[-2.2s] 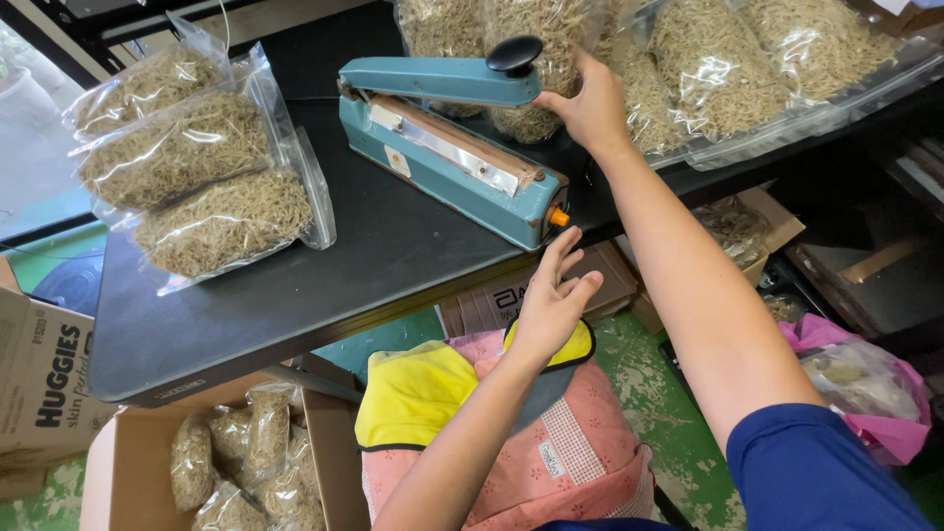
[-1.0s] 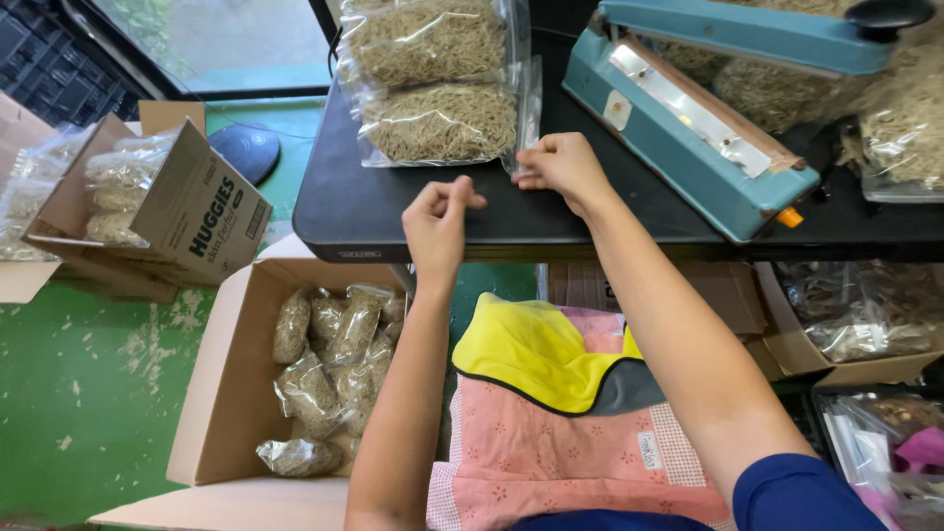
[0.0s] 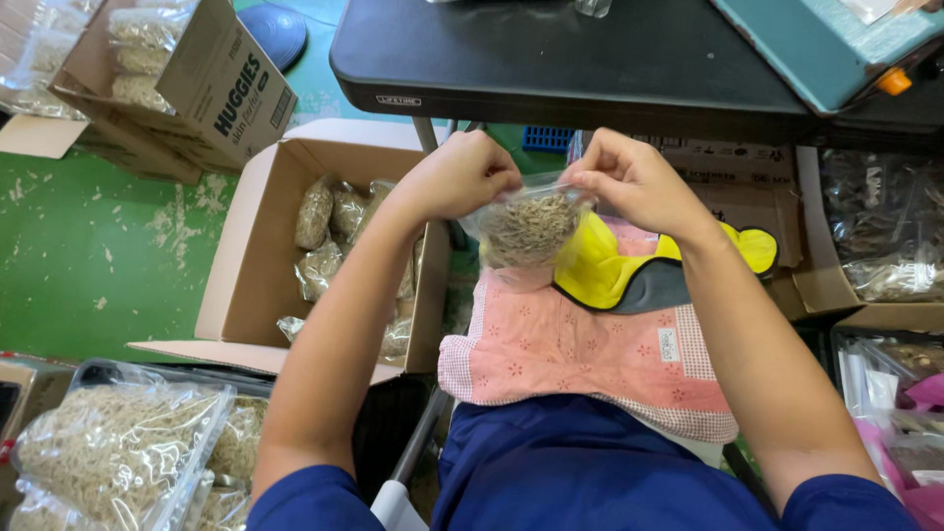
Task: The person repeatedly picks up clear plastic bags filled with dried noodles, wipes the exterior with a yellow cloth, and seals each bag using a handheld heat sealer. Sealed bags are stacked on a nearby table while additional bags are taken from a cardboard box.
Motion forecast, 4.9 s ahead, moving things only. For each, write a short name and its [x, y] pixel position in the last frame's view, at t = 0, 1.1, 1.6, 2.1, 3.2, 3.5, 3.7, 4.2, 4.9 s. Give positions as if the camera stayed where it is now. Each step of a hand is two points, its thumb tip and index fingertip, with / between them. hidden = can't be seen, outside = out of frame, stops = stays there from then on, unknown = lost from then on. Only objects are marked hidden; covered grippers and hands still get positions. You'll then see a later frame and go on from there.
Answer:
clear bag of dried noodles: [527, 229] [582, 216] [644, 196] hidden [546, 224] [546, 234] [542, 234] [533, 237] [544, 203]
yellow and grey cloth: [627, 270] [627, 270] [656, 261] [587, 204] [601, 220] [590, 214] [590, 220] [587, 223] [563, 257]
left hand: [509, 179]/[513, 180] [554, 144]/[545, 147] [583, 140]/[573, 150] [558, 138]/[541, 143] [543, 181]/[545, 166] [542, 186]/[548, 164] [544, 186]/[550, 165] [544, 180]/[544, 172] [565, 125]/[562, 126]
right hand: [573, 174]/[581, 173] [657, 201]/[664, 175] [800, 243]/[796, 224] [569, 218]/[570, 186] [571, 177]/[571, 146] [559, 173]/[558, 141] [561, 173]/[565, 138] [566, 190]/[541, 139] [570, 267]/[544, 239]

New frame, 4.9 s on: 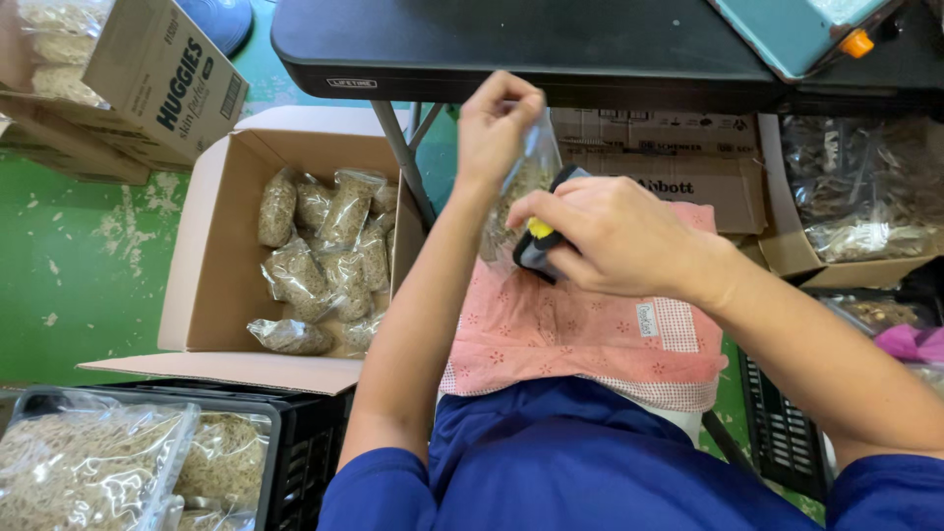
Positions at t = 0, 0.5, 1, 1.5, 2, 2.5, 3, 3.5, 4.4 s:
clear bag of dried noodles: [522, 184] [522, 221] [518, 227] [517, 206] [516, 204] [526, 208] [531, 202] [507, 243] [500, 253]
yellow and grey cloth: [543, 239] [557, 226] [573, 200] [584, 213] [592, 225] [593, 229] [633, 201] [593, 208] [593, 208]
left hand: [537, 103]/[534, 103] [537, 111]/[545, 108] [536, 175]/[531, 156] [512, 171]/[512, 168] [473, 163]/[475, 159] [475, 173]/[476, 172] [476, 175]/[477, 173] [579, 271]/[594, 251] [529, 303]/[548, 246]
right hand: [551, 250]/[524, 222] [549, 186]/[527, 164] [542, 150]/[549, 103] [552, 172]/[543, 126] [609, 196]/[558, 154] [640, 183]/[574, 161] [687, 180]/[675, 98] [564, 219]/[550, 227] [457, 263]/[471, 250]

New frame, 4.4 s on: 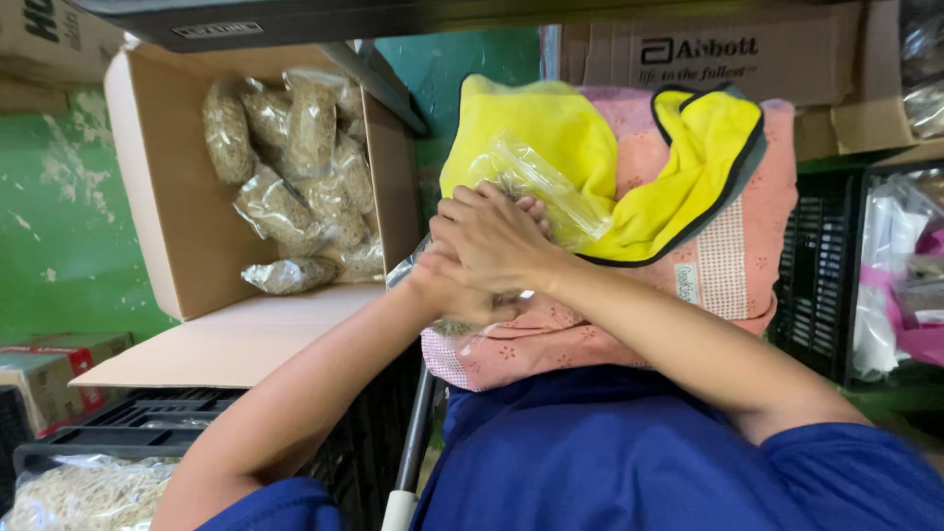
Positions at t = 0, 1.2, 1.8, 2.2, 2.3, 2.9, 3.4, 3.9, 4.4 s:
clear bag of dried noodles: [484, 243] [484, 243] [482, 241] [483, 238] [485, 237] [487, 246] [642, 192] outside outside
left hand: [528, 306]/[549, 227] [528, 289]/[533, 206] [527, 288]/[533, 205] [530, 288]/[537, 205] [532, 289]/[537, 205] [531, 299]/[535, 218] [414, 231]/[466, 168] outside outside
right hand: [429, 267]/[445, 239] [574, 218]/[572, 204] [561, 199]/[562, 192] [543, 184]/[546, 180] [528, 172]/[534, 166] [481, 155]/[493, 146] [841, 61]/[800, 70] unknown

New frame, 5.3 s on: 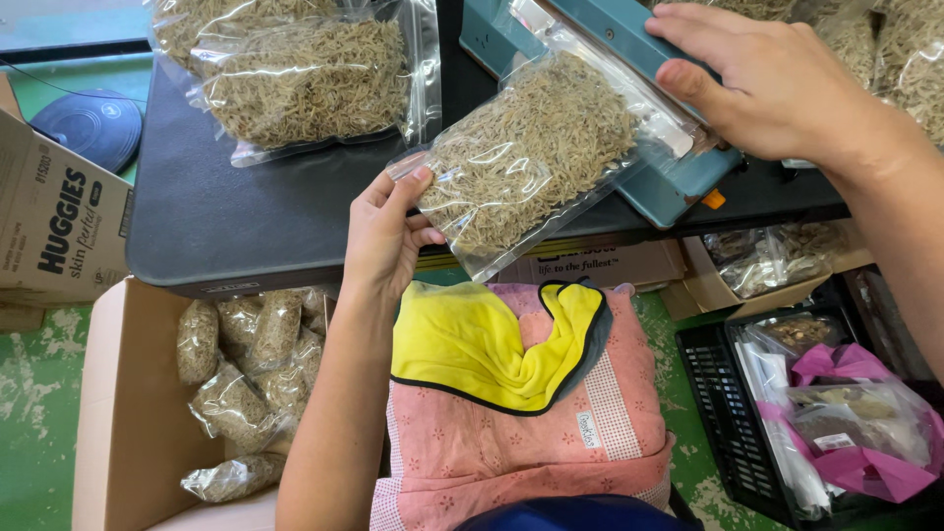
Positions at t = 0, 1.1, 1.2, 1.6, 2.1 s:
teal heat sealer: [612, 89] [594, 74] stops
right hand: [667, 81]/[665, 23] [669, 92]/[697, 121] [671, 91]/[698, 121] [677, 86]/[704, 119] [695, 69]/[709, 105]

